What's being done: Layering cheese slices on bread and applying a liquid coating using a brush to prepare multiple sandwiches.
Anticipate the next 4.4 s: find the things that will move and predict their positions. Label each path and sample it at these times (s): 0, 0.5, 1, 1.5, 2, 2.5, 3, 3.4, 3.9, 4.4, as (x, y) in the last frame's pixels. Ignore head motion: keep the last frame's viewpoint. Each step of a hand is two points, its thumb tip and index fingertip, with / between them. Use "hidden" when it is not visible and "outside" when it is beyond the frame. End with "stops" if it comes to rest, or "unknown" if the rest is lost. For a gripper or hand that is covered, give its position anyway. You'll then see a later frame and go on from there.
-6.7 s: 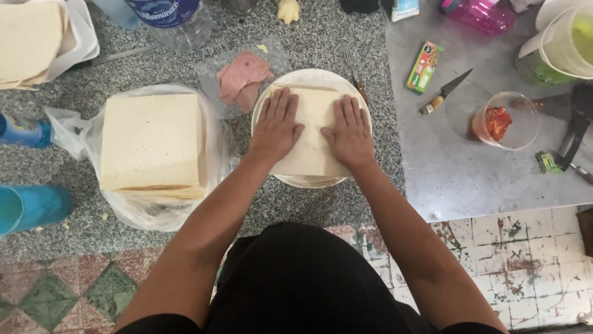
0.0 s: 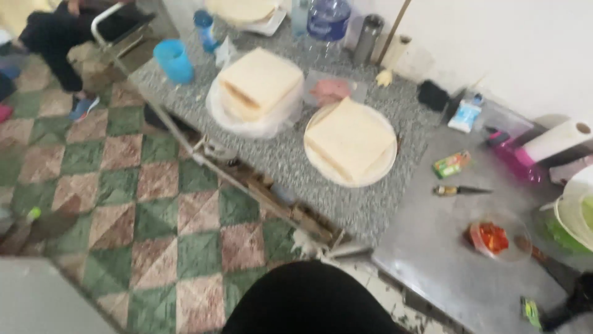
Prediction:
blue plastic cup: (173, 60) (173, 60) (167, 61) (165, 73) (172, 86) (167, 78) (235, 60) (290, 78) (321, 82) (306, 84)
small blue brush: hidden hidden (176, 81) (176, 95) (191, 106) (184, 96) (236, 69) (303, 81) (338, 111) (368, 112)

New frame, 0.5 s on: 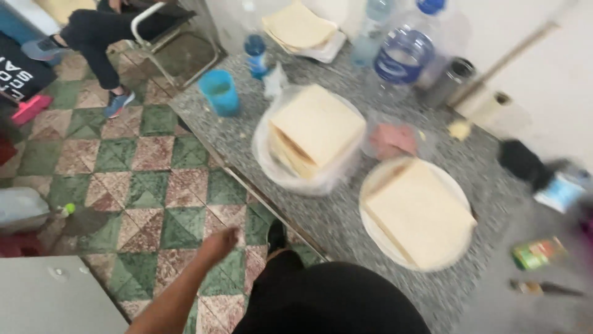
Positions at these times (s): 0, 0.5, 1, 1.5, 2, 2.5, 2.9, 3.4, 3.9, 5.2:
blue plastic cup: (220, 93) (216, 92) (214, 110) (223, 134) (220, 130) (309, 134) (375, 163) (416, 176) (391, 168) (375, 161)
small blue brush: hidden (220, 106) (221, 126) (239, 149) (235, 143) (307, 141) (389, 166) (424, 198) (455, 194) (427, 182)
left hand: (235, 240)/(234, 234) (200, 107)/(202, 85) (195, 113)/(202, 118) (211, 146)/(211, 144) (213, 141)/(214, 141) (294, 137)/(290, 133) (371, 160)/(353, 148) (414, 172)/(385, 154) (381, 162)/(357, 154) (361, 159)/(339, 155)

